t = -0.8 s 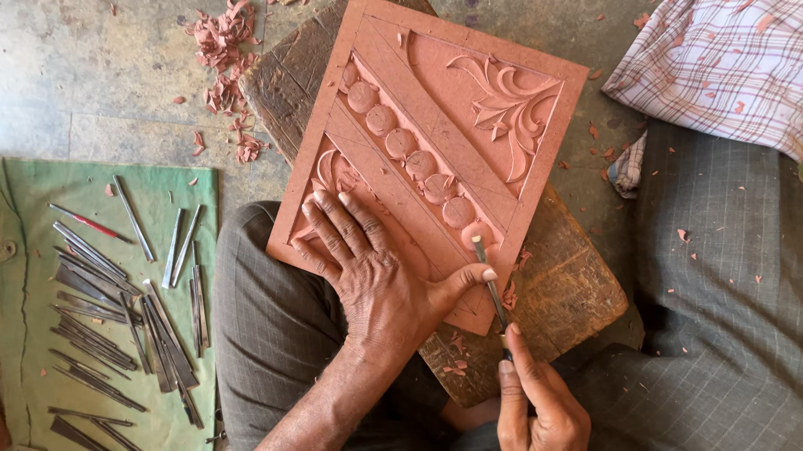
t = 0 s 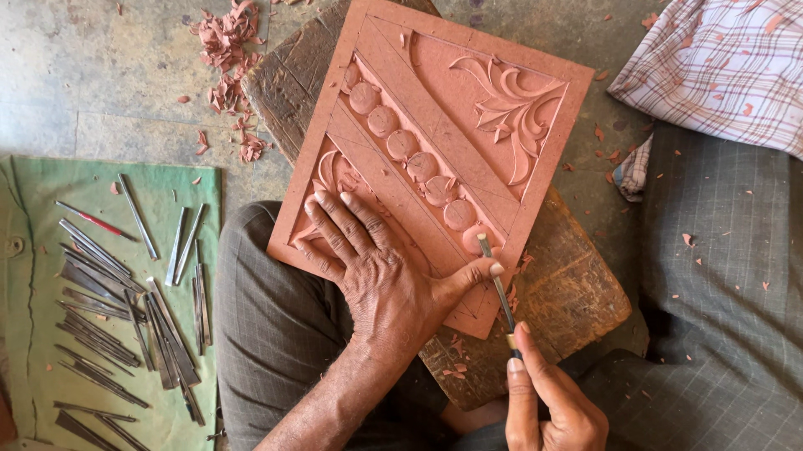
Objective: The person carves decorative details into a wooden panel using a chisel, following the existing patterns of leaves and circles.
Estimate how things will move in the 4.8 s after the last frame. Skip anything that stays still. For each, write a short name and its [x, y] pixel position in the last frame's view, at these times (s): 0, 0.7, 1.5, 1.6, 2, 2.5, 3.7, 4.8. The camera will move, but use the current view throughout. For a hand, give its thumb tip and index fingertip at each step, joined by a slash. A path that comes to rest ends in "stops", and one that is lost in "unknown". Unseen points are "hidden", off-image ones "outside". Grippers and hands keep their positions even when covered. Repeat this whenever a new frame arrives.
metal chisel with brass collar: [506, 309] [504, 302] [511, 304] [511, 304] [562, 300] [505, 313] [503, 306] [504, 305]
right hand: [515, 364]/[522, 327] [517, 356]/[524, 319] [526, 359]/[528, 321] [526, 357]/[527, 319] [561, 356]/[573, 316] [515, 367]/[517, 329] [511, 359]/[515, 323] [513, 360]/[515, 321]

